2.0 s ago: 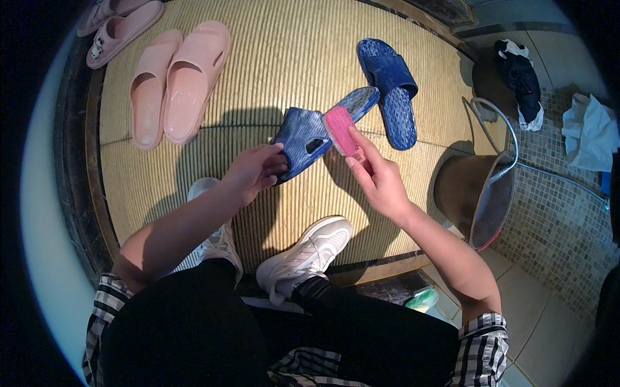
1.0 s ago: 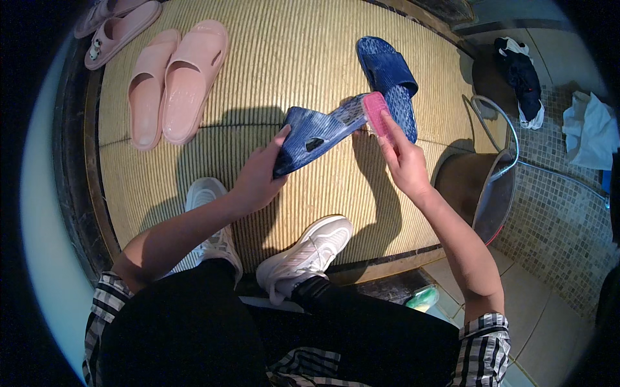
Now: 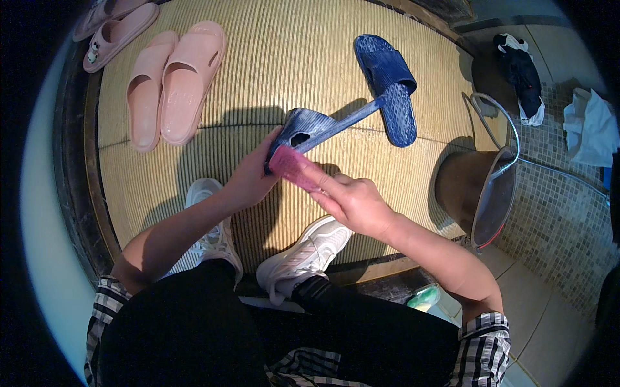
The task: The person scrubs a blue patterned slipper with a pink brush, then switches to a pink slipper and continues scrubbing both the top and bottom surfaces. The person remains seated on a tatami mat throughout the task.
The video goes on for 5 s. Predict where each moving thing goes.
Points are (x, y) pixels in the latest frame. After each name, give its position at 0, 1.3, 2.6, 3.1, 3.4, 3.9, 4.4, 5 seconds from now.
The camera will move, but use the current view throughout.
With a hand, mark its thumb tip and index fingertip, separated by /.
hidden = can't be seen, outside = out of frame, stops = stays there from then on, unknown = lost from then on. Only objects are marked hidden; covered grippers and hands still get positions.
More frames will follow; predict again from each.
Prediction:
blue patterned slipper: (318, 130) (324, 136) (318, 123) (317, 123) (332, 112) (316, 124) (330, 106) (315, 130)
pink scrubbing brush: (295, 169) (385, 114) (380, 98) (352, 115) (301, 164) (366, 104) (379, 84) (342, 121)
left hand: (281, 168)/(279, 125) (290, 167)/(295, 126) (285, 163)/(279, 154) (305, 157)/(306, 143) (300, 164)/(312, 138) (307, 154)/(309, 117) (316, 129)/(324, 96) (311, 131)/(319, 106)
right hand: (318, 193)/(306, 159) (392, 128)/(388, 109) (378, 119)/(383, 93) (352, 160)/(357, 108) (329, 196)/(316, 151) (375, 142)/(376, 103) (387, 117)/(386, 78) (352, 172)/(355, 108)

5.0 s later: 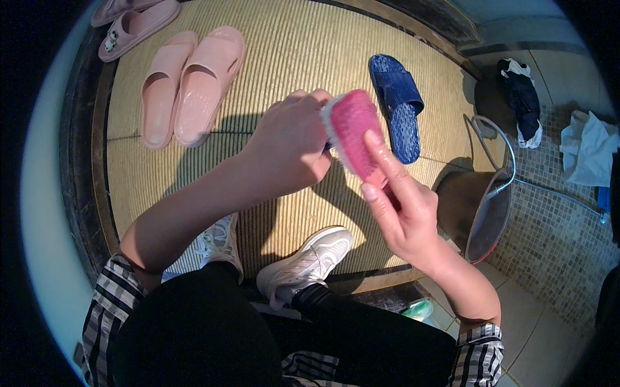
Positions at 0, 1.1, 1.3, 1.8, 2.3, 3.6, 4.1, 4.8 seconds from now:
blue patterned slipper: (328, 145) (330, 128) (324, 130) (333, 128) (324, 132) (300, 138) stops
pink scrubbing brush: (358, 140) (394, 118) (384, 122) (318, 156) (372, 138) (340, 147) (337, 151) (331, 157)
left hand: (325, 146)/(334, 122) (302, 150)/(310, 104) (296, 154)/(289, 112) (306, 160)/(299, 149) (302, 161)/(294, 151) (279, 158)/(294, 136) (278, 164)/(295, 137) (279, 164)/(294, 140)
right hand: (363, 187)/(371, 130) (393, 137)/(396, 119) (385, 140)/(387, 123) (332, 183)/(331, 147) (369, 166)/(376, 135) (349, 179)/(347, 145) (346, 182)/(344, 148) (339, 188)/(337, 153)

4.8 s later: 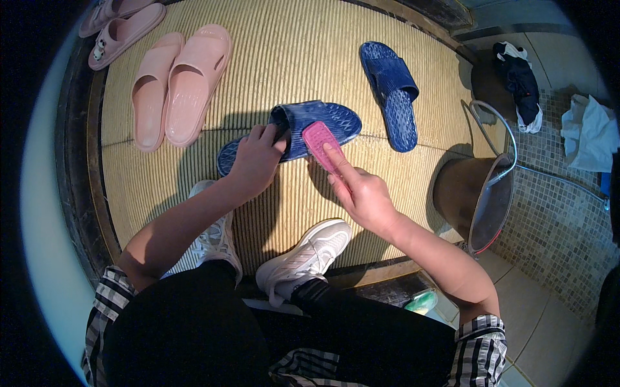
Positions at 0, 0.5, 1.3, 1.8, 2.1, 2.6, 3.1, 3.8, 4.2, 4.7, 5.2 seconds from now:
pink scrubbing brush: (323, 148) (315, 151) (333, 146) (338, 140) (344, 137) (322, 146) (312, 151) (346, 139) (347, 137) (344, 138) (339, 139)
left hand: (272, 159)/(286, 133) (274, 159)/(285, 136) (288, 164)/(294, 139) (286, 164)/(294, 138) (305, 149)/(300, 137) (302, 143)/(302, 143) (299, 144)/(300, 142) (301, 156)/(301, 146) (302, 157)/(302, 146) (302, 156)/(302, 146) (307, 155)/(303, 148)
right hand: (333, 180)/(329, 143) (327, 182)/(321, 146) (343, 172)/(341, 143) (344, 164)/(342, 137) (349, 158)/(348, 133) (334, 171)/(331, 140) (327, 174)/(324, 141) (347, 159)/(348, 132) stops

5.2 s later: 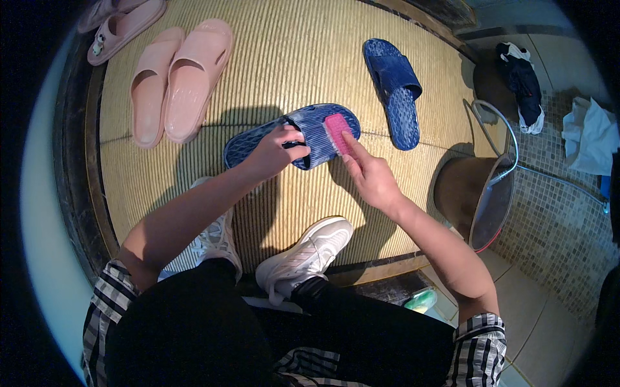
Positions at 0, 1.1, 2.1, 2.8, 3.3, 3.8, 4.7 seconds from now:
blue patterned slipper: (297, 129) (290, 124) (293, 115) (349, 77) stops
pink scrubbing brush: (341, 136) (329, 130) (415, 125) (379, 129) (362, 158) (338, 126) (296, 135)
plain pink slipper: (197, 79) (197, 79) (197, 79) (197, 79) (197, 79) (197, 79) (277, 108)
left hand: (308, 152)/(304, 144) (310, 164)/(308, 151) (307, 143)/(303, 139) (322, 147)/(329, 143) (301, 161)/(306, 155) (230, 89)/(220, 84) (278, 108)/(286, 110)
right hand: (345, 158)/(346, 132) (337, 158)/(338, 125) (419, 143)/(422, 126) (375, 155)/(384, 127) (348, 196)/(367, 155) (339, 168)/(342, 116) (303, 157)/(308, 126)

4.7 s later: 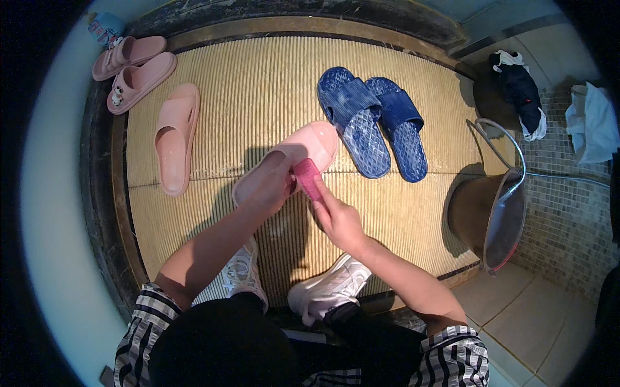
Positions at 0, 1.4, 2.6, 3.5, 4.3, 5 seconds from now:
pink scrubbing brush: (310, 181) (313, 181) (325, 168) (327, 167) (314, 196) (323, 173)
plain pink slipper: (290, 159) (282, 181) (288, 180) stops
left hand: (291, 157)/(298, 158) (289, 164)/(317, 172) (282, 159)/(307, 177) (287, 156)/(313, 172) (284, 156)/(299, 183) (283, 161)/(293, 182)
right hand: (318, 201)/(319, 173) (319, 204)/(322, 177) (328, 189)/(331, 162) (331, 187)/(335, 161) (328, 215)/(320, 190) (331, 194)/(330, 168)

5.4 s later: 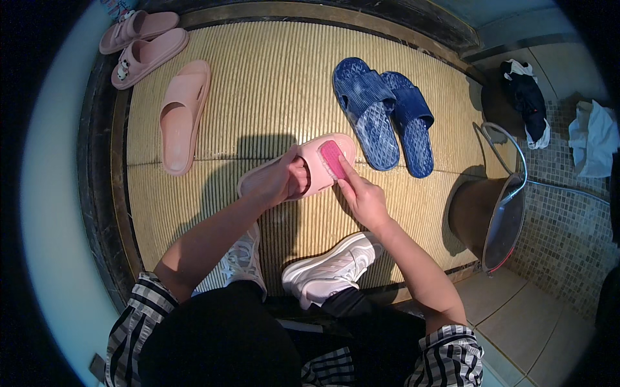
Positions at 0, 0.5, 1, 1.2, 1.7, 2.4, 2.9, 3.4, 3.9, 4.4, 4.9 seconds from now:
pink scrubbing brush: (333, 162) (319, 173) (308, 178) (337, 157) (307, 172) (326, 156) (326, 153) (334, 160) (341, 157) (346, 141) (336, 146)
left hand: (293, 149)/(318, 162) (290, 149)/(313, 161) (286, 147)/(310, 161) (289, 148)/(313, 159) (290, 147)/(313, 158) (292, 148)/(314, 160) (285, 145)/(312, 163) (298, 153)/(321, 154) (297, 148)/(317, 161) (318, 191)/(321, 178) (323, 190)/(323, 178)
right hand: (339, 183)/(342, 156) (324, 196)/(327, 166) (319, 198)/(319, 171) (336, 179)/(340, 153) (318, 195)/(315, 166) (327, 178)/(333, 152) (336, 167)/(332, 148) (347, 169)/(329, 150) (354, 171)/(337, 144) (347, 162)/(347, 139) (338, 166)/(338, 146)

